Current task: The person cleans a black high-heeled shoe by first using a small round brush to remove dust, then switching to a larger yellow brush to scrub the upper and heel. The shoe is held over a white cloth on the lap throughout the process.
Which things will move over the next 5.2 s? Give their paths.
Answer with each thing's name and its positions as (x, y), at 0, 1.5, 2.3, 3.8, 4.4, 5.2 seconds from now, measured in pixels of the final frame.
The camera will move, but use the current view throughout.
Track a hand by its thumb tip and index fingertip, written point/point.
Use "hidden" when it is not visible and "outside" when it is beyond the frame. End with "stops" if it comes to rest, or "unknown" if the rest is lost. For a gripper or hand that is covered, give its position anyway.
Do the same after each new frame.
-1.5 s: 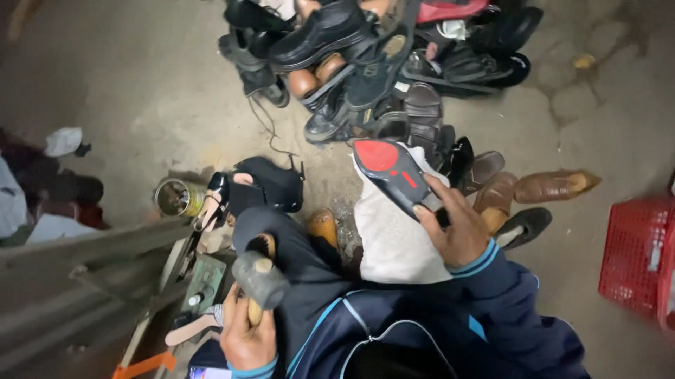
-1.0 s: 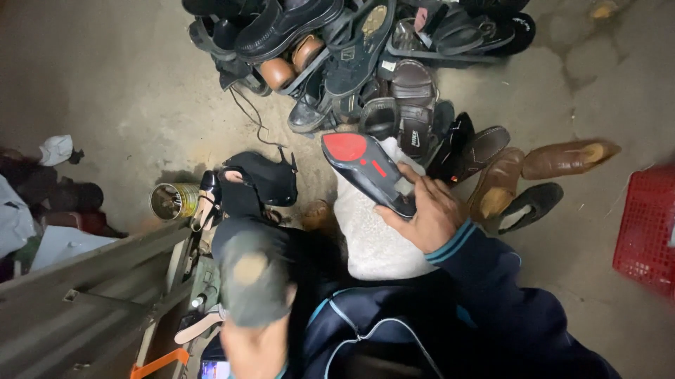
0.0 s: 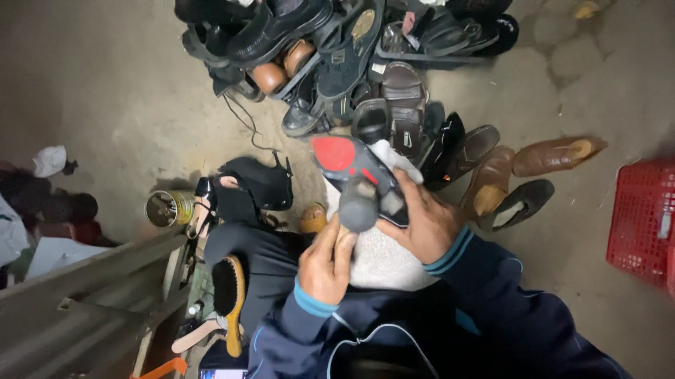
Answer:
black high-heeled shoe with red sole patch: (361, 174) (359, 164) (377, 169) (414, 194) (413, 199) (377, 194)
rubber mallet with wooden handle: (353, 217) (314, 215) (294, 194) (324, 210) (330, 196) (293, 181)
left hand: (349, 239)/(338, 215) (317, 237)/(321, 222) (296, 219)/(314, 220) (324, 233)/(332, 246) (328, 216)/(329, 207) (292, 205)/(309, 198)
right hand: (379, 222)/(397, 171) (370, 217)/(394, 150) (403, 202)/(407, 157) (433, 213)/(439, 177) (430, 218)/(436, 181) (399, 215)/(403, 173)

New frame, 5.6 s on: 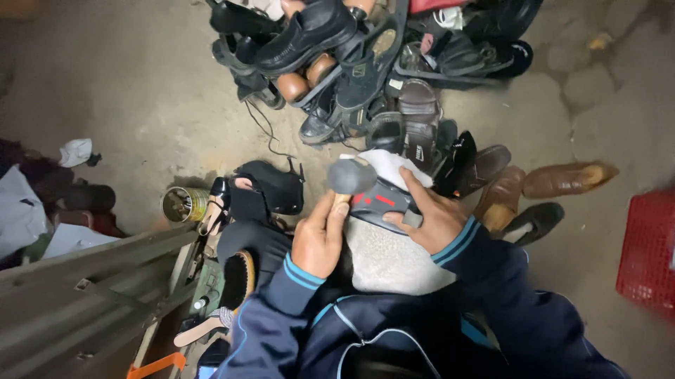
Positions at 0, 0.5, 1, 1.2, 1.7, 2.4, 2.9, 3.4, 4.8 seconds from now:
black high-heeled shoe with red sole patch: (380, 202) (380, 202) (386, 199) (371, 199) (367, 200) (368, 198) (362, 197) (359, 198) (379, 200)
rubber mallet with wooden handle: (348, 185) (351, 190) (362, 192) (370, 198) (378, 205) (385, 200) (375, 205) (367, 203) (402, 248)
left hand: (341, 204)/(338, 187) (346, 210)/(340, 193) (355, 212)/(348, 181) (363, 216)/(354, 191) (370, 221)/(364, 195) (375, 221)/(373, 191) (364, 230)/(359, 203) (355, 229)/(346, 199) (381, 270)/(381, 241)
right hand: (389, 215)/(404, 166) (379, 216)/(401, 165) (380, 215)/(401, 163) (380, 221)/(402, 169) (391, 227)/(415, 192) (399, 226)/(413, 212) (402, 228)/(412, 204) (405, 225)/(411, 208) (425, 230)/(434, 199)

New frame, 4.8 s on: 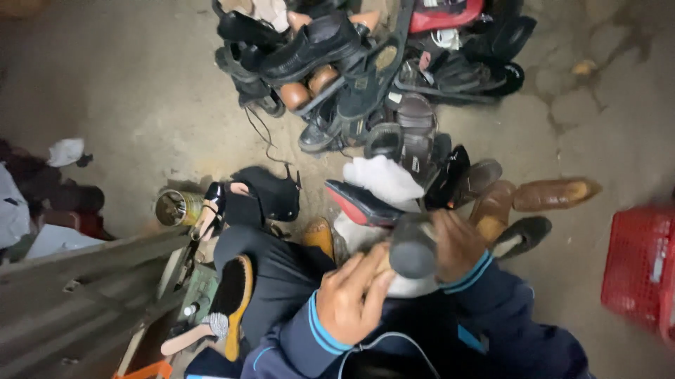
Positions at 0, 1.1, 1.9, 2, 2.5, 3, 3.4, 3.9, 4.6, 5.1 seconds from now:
black high-heeled shoe with red sole patch: (380, 208) (416, 227) (395, 220) (394, 223) (391, 219) (394, 220) (395, 220) (396, 220) (409, 207) (430, 234)
rubber mallet with wooden handle: (406, 253) (360, 227) (335, 218) (351, 218) (317, 204) (332, 202) (338, 203) (318, 202) (341, 219) (372, 267)
left hand: (386, 274)/(386, 246) (350, 250)/(356, 238) (331, 243)/(334, 261) (342, 234)/(345, 217) (316, 225)/(335, 228) (324, 223)/(331, 204) (334, 224)/(343, 214) (314, 216)/(327, 206) (328, 243)/(340, 224) (354, 291)/(368, 274)
right hand: (425, 239)/(433, 209) (459, 269)/(455, 228) (387, 231)/(402, 199) (386, 234)/(396, 200) (386, 230)/(396, 197) (388, 230)/(397, 199) (387, 230)/(396, 199) (390, 231)/(399, 197) (384, 254)/(402, 200) (426, 259)/(428, 278)

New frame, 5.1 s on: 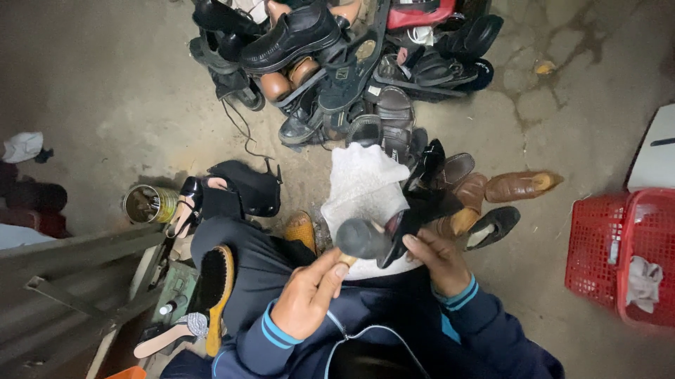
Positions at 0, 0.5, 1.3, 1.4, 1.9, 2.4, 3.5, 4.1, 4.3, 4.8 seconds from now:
black high-heeled shoe with red sole patch: (411, 216) (415, 185) (410, 183) (401, 186) (391, 195) (380, 202) (382, 205) stops
rubber mallet with wooden handle: (358, 245) (320, 232) (353, 229) (343, 231) (348, 224) (349, 208) (355, 194) (353, 197) (352, 204) (352, 217)
left hand: (341, 267)/(353, 252) (316, 258)/(321, 262) (347, 248)/(340, 226) (340, 248)/(343, 232) (342, 245)/(338, 219) (344, 230)/(336, 208) (350, 215)/(339, 185) (349, 220)/(341, 197) (348, 224)/(343, 196) (344, 239)/(340, 211)
right hand: (408, 239)/(411, 257) (385, 197)/(387, 204) (405, 191)/(388, 216) (414, 193)/(411, 225) (413, 203)/(383, 233) (362, 242)/(365, 235) (368, 232)/(370, 191) (366, 240)/(374, 193) (363, 241)/(375, 191) (372, 233)/(373, 197)

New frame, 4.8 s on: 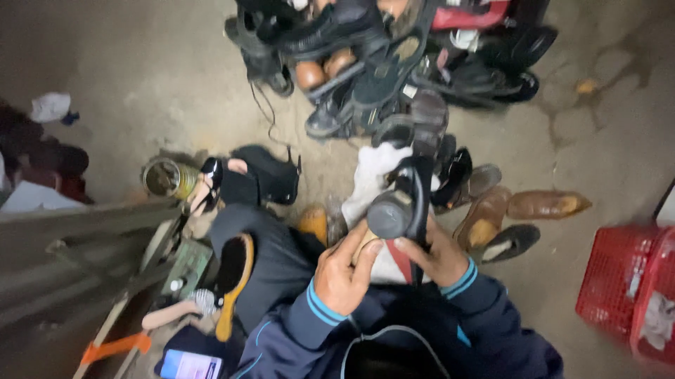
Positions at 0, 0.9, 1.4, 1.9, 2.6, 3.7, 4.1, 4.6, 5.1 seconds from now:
black high-heeled shoe with red sole patch: (411, 216) (411, 205) (416, 195) (416, 196) (399, 198) (407, 207) (408, 208) (398, 191) (395, 181)
rubber mallet with wooden handle: (385, 223) (188, 251) (278, 283) (276, 289) hidden hidden hidden hidden hidden
yellow wooden shoe brush: (234, 278) (234, 278) (234, 278) (234, 278) (240, 269) (287, 290) (308, 277) (389, 183) (402, 190)
left hand: (374, 245)/(372, 215) (152, 290)/(155, 280) (275, 309)/(265, 313) (270, 318)/(260, 319) (247, 288)/(223, 266) (307, 312)/(268, 275) (324, 295)/(297, 262) (390, 201)/(382, 167) (388, 214)/(401, 185)
right hand: (400, 241)/(404, 203) (410, 226)/(423, 195) (413, 215)/(435, 193) (414, 216)/(432, 193) (393, 232)/(425, 198) (406, 239)/(432, 203) (405, 240)/(428, 200) (393, 226)/(416, 184) (397, 221)/(427, 185)

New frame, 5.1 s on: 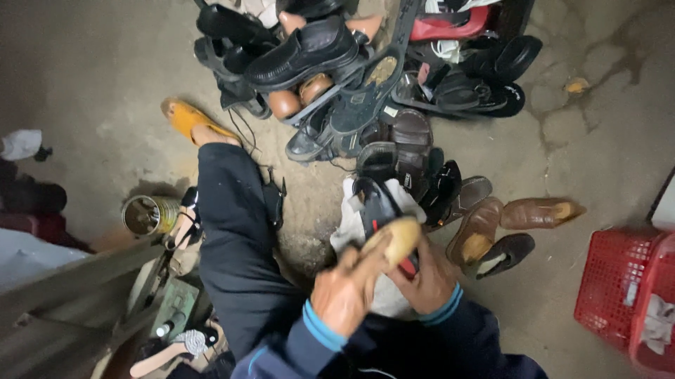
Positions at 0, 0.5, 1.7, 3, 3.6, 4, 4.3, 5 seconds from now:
black high-heeled shoe with red sole patch: (384, 223) (383, 222) (391, 228) (389, 231) (399, 227) (405, 219) stops
yellow wooden shoe brush: (390, 244) (381, 246) (370, 249) (350, 214) (371, 212) (453, 342) (449, 347) (453, 342)
left hand: (377, 270)/(389, 240) (382, 275)/(386, 241) (363, 274)/(360, 244) (341, 239)/(333, 216) (351, 242)/(346, 217) (408, 369)/(424, 329) outside/(425, 336) (407, 368)/(420, 325)
right hand: (387, 268)/(417, 227) (382, 265)/(408, 228) (393, 246)/(399, 209) (385, 239)/(394, 206) (399, 234)/(406, 204) (411, 230)/(415, 205) stops

